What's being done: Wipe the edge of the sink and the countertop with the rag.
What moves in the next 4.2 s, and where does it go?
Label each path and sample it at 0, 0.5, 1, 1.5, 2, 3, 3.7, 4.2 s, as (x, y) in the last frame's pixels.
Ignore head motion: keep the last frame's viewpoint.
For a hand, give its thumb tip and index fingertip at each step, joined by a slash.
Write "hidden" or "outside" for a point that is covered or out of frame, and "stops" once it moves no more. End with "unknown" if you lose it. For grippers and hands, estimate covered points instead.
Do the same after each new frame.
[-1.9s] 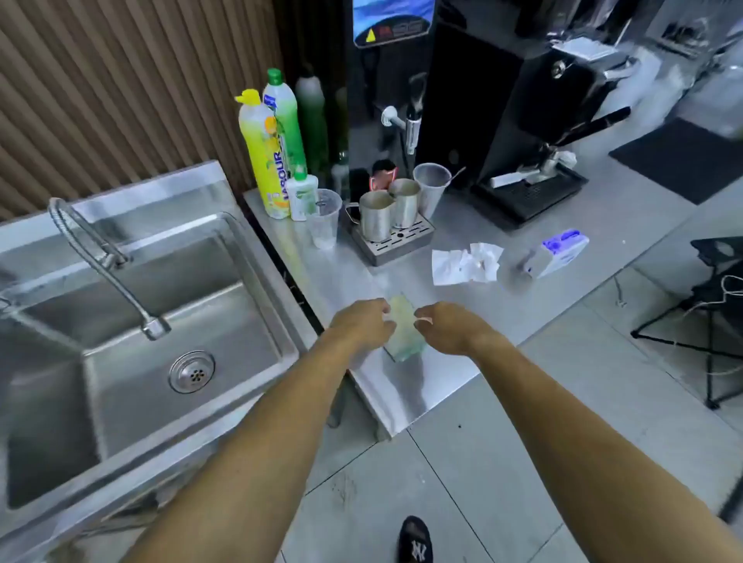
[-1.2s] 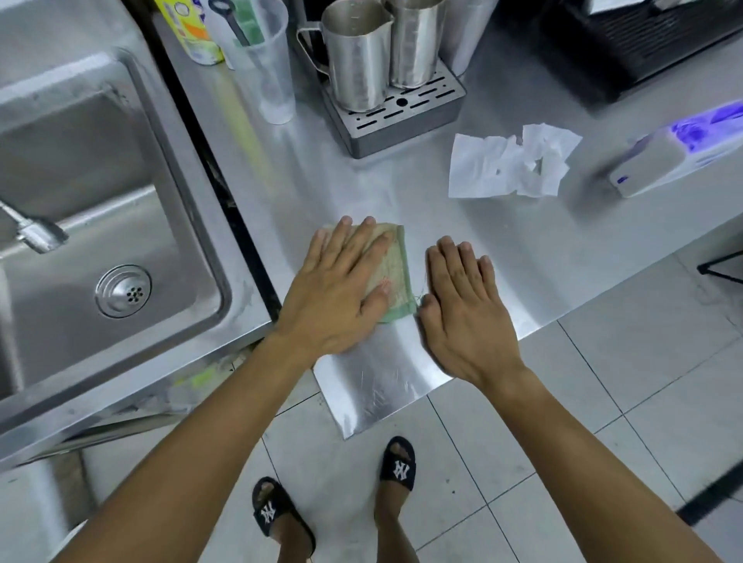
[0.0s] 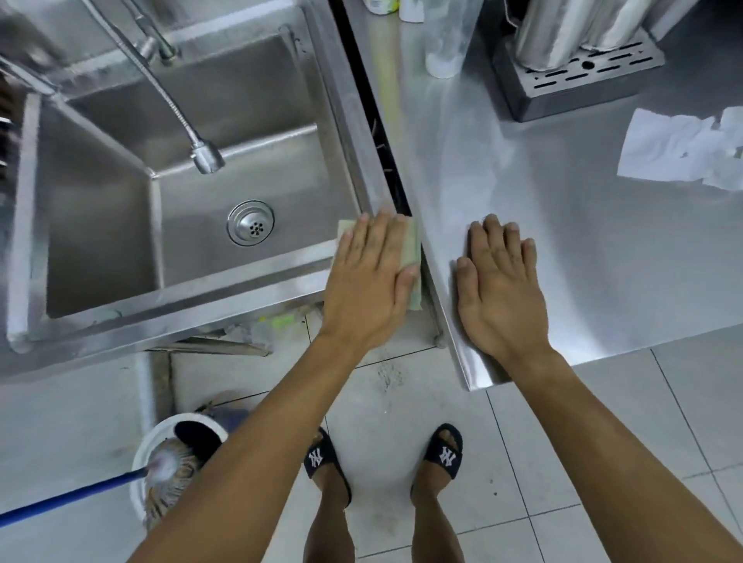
light green rag: (381, 262) (309, 263) (252, 282) (185, 302) (123, 321) (72, 334) (27, 306) (25, 273)
left hand: (408, 256)/(395, 213) (322, 247)/(307, 217) (269, 270)/(256, 246) (198, 298)/(192, 266) (128, 312)/(129, 283) (82, 342)/(93, 304) (27, 306)/(36, 268) (26, 268)/(30, 235)
right hand: (471, 260)/(484, 222) (427, 266)/(445, 226) (366, 277)/(375, 232) (327, 283)/(337, 238) (283, 280)/(292, 246) (208, 290)/(231, 258) (117, 312)/(140, 278) (93, 334)/(101, 303)

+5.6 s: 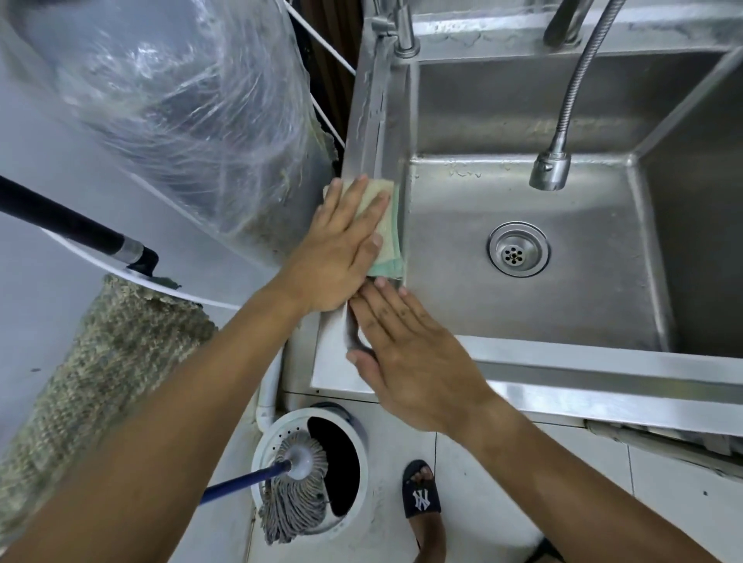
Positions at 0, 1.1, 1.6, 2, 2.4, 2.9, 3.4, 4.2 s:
light green rag: (369, 226) (381, 131) (374, 109) (376, 132) (377, 95) (376, 63) (375, 57) (386, 84)
left hand: (373, 234)/(380, 191) (397, 134)/(400, 100) (389, 224)/(375, 186) (391, 224)/(375, 186) (394, 222)/(376, 189) (393, 187)/(378, 152) stops
right hand: (360, 343)/(368, 292) (353, 307)/(330, 270) (358, 124)/(338, 112) (376, 133)/(348, 104) (362, 101)/(355, 67) (358, 74)/(365, 41) (353, 76)/(360, 39) (380, 102)/(369, 66)

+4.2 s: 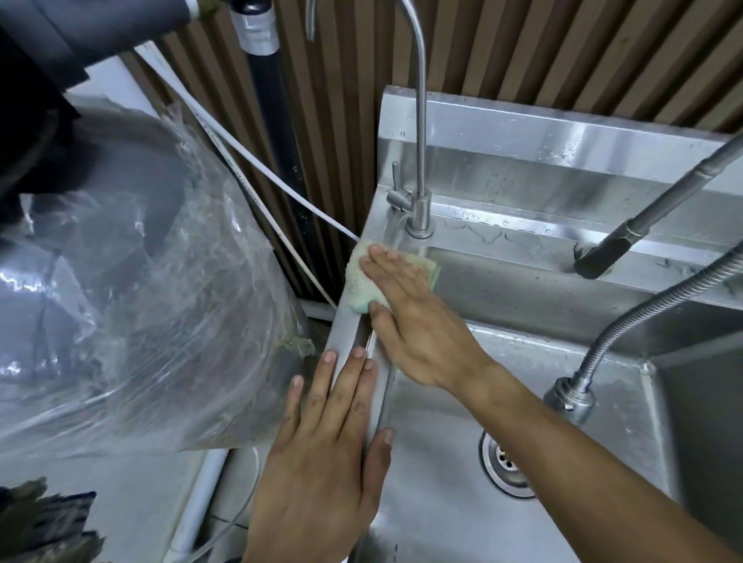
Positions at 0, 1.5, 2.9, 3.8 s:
light green rag: (388, 279) (396, 140) (518, 137) (514, 139)
left hand: (380, 428)/(363, 365) (418, 321)/(398, 277) (420, 330)/(398, 286) (421, 277)/(414, 231)
right hand: (377, 300)/(372, 253) (397, 154)/(371, 103) (476, 135)/(526, 86) (465, 137)/(509, 92)

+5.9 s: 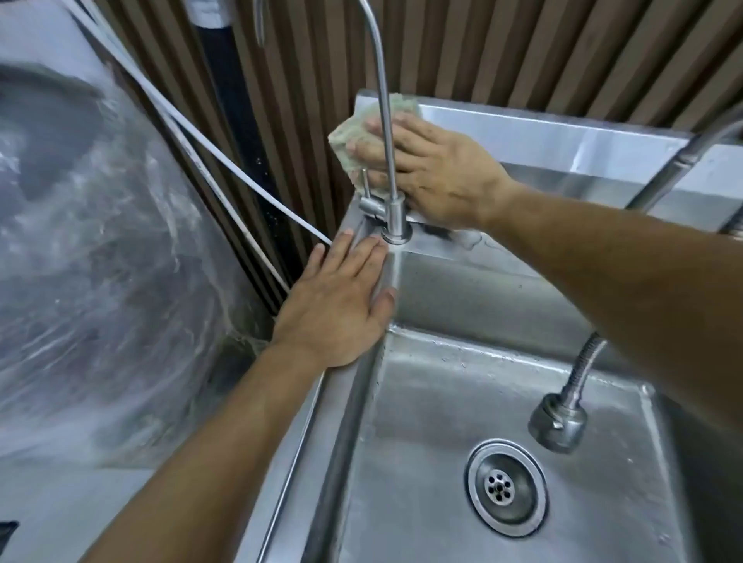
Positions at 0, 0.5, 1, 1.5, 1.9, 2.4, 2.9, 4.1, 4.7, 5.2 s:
light green rag: (374, 142) (535, 148) (581, 171) (433, 219) (498, 238) (530, 235) (467, 231) (518, 236) (499, 232) (501, 228)
right hand: (393, 187)/(353, 157) (502, 160)/(539, 124) (541, 199)/(608, 161) (422, 239)/(415, 203) (450, 228)/(498, 213) (500, 250)/(533, 228) (450, 253)/(455, 216) (488, 257)/(527, 230) (451, 228)/(509, 212) (464, 222)/(507, 215)

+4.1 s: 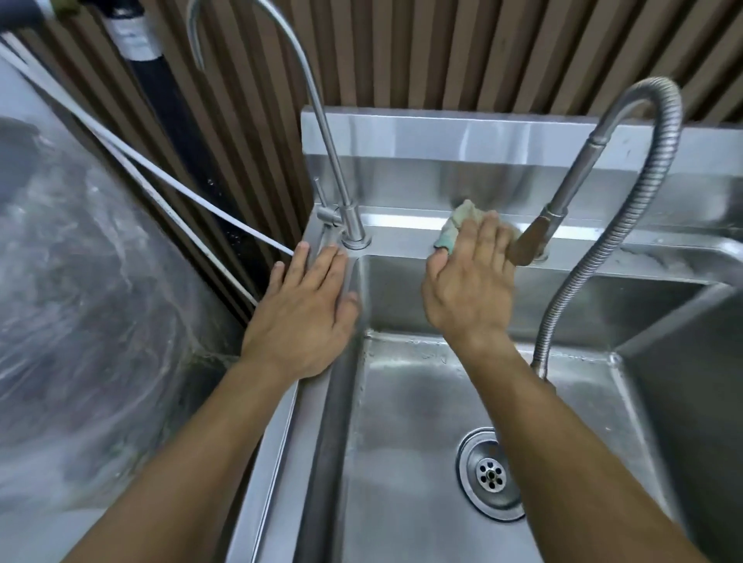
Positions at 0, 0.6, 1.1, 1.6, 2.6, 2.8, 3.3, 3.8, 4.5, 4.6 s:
light green rag: (471, 230) (453, 228) (455, 224) (419, 203) (440, 237) (439, 237) (432, 239) (428, 213) (591, 155) (627, 153)
left hand: (350, 289)/(342, 246) (351, 289)/(342, 247) (357, 289)/(344, 246) (357, 291)/(344, 246) (369, 294)/(376, 253) (370, 296)/(376, 253) (368, 296)/(377, 260) (377, 301)/(382, 262) (470, 237)/(476, 180) (477, 224)/(482, 160)
right hand: (446, 253)/(479, 223) (409, 230)/(461, 209) (418, 222)/(459, 212) (446, 180)/(445, 184) (407, 251)/(437, 223) (416, 257)/(423, 217) (414, 253)/(427, 219) (423, 210)/(439, 216) (555, 182)/(604, 106) (597, 170)/(625, 107)

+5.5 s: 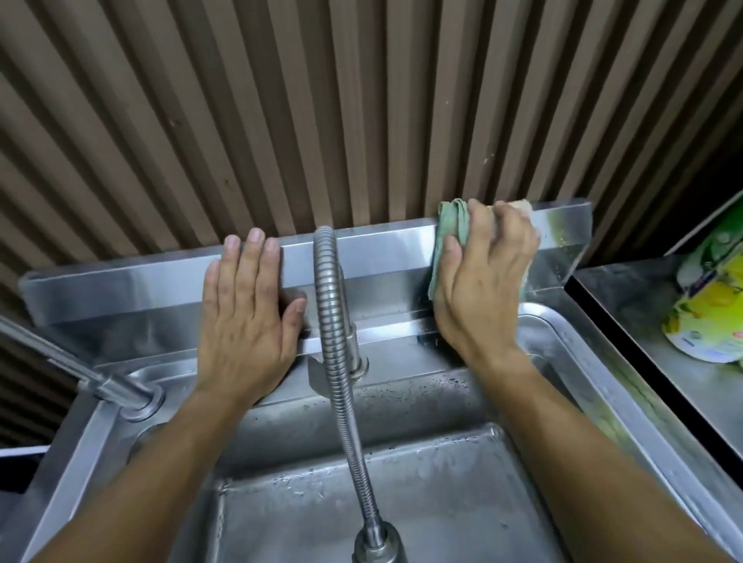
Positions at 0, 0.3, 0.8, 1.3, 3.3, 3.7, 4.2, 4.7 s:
light green rag: (478, 244) (360, 245) (320, 259) (468, 241) (390, 263) (388, 325) (412, 338) (397, 328)
left hand: (295, 295)/(264, 234) (288, 301)/(262, 240) (289, 297)/(237, 242) (352, 268)/(372, 218) (323, 299)/(326, 231) (293, 380)/(310, 326) (291, 395)/(305, 338) (295, 407)/(303, 344)
right hand: (460, 240)/(483, 206) (334, 260)/(333, 228) (320, 258)/(300, 223) (445, 251)/(470, 206) (388, 288)/(390, 228) (369, 361)/(349, 321) (381, 375)/(361, 331) (386, 379)/(366, 333)

